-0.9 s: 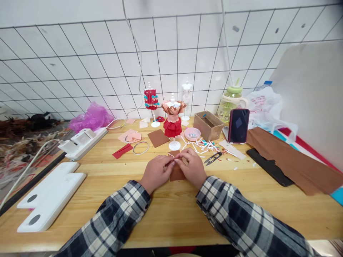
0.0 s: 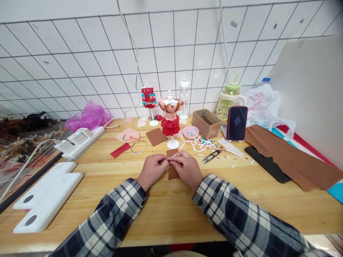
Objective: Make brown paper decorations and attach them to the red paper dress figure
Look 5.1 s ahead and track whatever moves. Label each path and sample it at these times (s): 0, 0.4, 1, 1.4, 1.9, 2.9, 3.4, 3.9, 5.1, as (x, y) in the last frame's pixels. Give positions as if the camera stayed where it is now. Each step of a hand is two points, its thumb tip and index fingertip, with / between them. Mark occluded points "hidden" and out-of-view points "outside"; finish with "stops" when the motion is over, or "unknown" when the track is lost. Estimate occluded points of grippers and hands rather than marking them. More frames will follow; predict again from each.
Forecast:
thin white strip: (174, 156) (169, 156) (172, 156) (171, 155) (174, 157) (178, 154) (212, 118) hidden hidden
left hand: (168, 161)/(171, 164) (169, 162)/(173, 167) (169, 163)/(173, 167) (170, 161)/(173, 166) (170, 164)/(175, 165) (168, 161)/(168, 169) (172, 169)/(173, 176) (172, 170)/(172, 177) (174, 173)/(176, 180)
right hand: (172, 161)/(167, 160) (173, 160)/(171, 158) (175, 159)/(173, 160) (174, 159)/(173, 157) (174, 159)/(173, 160) (183, 152)/(182, 154) (216, 121)/(215, 121) (216, 123)/(215, 123) (181, 168)/(173, 156)

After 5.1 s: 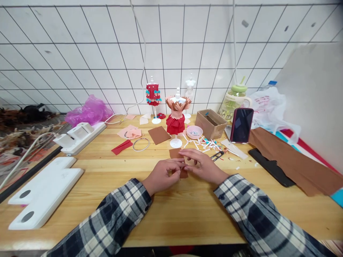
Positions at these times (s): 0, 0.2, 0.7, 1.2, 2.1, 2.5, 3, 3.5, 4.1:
left hand: (178, 172)/(180, 179) (179, 173)/(181, 180) (181, 174)/(180, 181) (180, 169)/(181, 176) (201, 175)/(198, 169) (200, 174)/(198, 168) (174, 166)/(175, 165) (179, 180)/(176, 171) (181, 170)/(182, 170)
right hand: (185, 167)/(178, 155) (185, 168)/(178, 161) (190, 164)/(185, 159) (187, 164)/(185, 166) (204, 157)/(202, 158) (207, 152)/(206, 153) (180, 173)/(180, 172) (181, 172)/(181, 172) (182, 168)/(180, 167)

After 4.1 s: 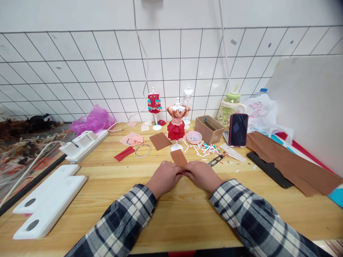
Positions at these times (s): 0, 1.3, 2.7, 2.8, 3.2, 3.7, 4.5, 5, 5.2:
small brown paper piece: (180, 161) (181, 160) (182, 164) (183, 164) (183, 164) (184, 164) (185, 165) stops

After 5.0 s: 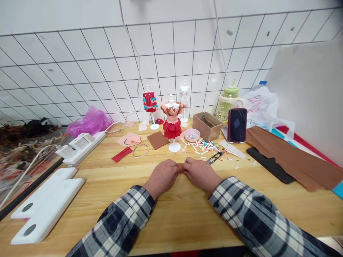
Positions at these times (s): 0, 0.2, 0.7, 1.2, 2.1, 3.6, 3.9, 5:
small brown paper piece: (181, 167) (181, 167) (181, 169) (181, 168) (181, 169) (179, 162) (180, 160) (177, 157)
left hand: (181, 172)/(182, 174) (181, 172)/(183, 172) (181, 172)/(182, 173) (182, 171)/(181, 172) (180, 171)/(181, 173) (178, 166)/(178, 167) (178, 163)/(179, 165) (177, 160)/(177, 160)
right hand: (184, 170)/(185, 172) (184, 170)/(185, 171) (184, 170)/(185, 171) (184, 171)/(185, 170) (182, 170)/(183, 170) (199, 157)/(199, 158) (180, 165)/(179, 166) (181, 162)/(182, 156)

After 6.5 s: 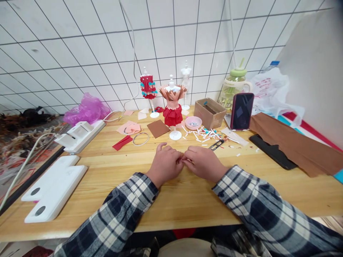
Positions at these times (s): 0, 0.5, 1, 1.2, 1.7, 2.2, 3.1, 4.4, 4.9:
small brown paper piece: (183, 158) (174, 142) (181, 147) (181, 147) (182, 147) (183, 150) (181, 150) (185, 152) (184, 155)
left hand: (181, 160)/(180, 163) (173, 146)/(173, 149) (178, 150)/(177, 153) (177, 150)/(176, 154) (180, 150)/(180, 153) (182, 155)/(182, 155) (182, 154)/(183, 158) (185, 157)/(184, 156) (184, 158)/(181, 162)
right hand: (185, 160)/(186, 161) (185, 152)/(184, 153) (181, 154)/(181, 156) (183, 152)/(180, 155) (182, 152)/(184, 154) (184, 152)/(186, 153) (183, 153)/(185, 154) (182, 154)/(185, 153) (184, 163)/(180, 139)

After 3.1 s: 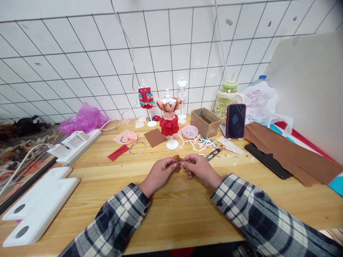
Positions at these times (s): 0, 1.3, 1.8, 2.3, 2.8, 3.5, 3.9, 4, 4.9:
small brown paper piece: (177, 161) (182, 162) (181, 165) (178, 174) (178, 171) (179, 165) (179, 166) (179, 166) (176, 164)
left hand: (179, 164)/(180, 168) (182, 167)/(181, 166) (181, 169)/(178, 173) (179, 175)/(176, 179) (178, 173)/(176, 176) (179, 169)/(179, 166) (178, 168)/(178, 169) (178, 169)/(179, 168) (176, 166)/(177, 166)
right hand: (179, 164)/(182, 164) (179, 165)/(182, 163) (181, 175)/(176, 149) (180, 173)/(178, 172) (176, 167)/(179, 169) (182, 166)/(179, 165) (177, 170)/(178, 166) (177, 169)/(178, 166) (205, 159)/(201, 154)

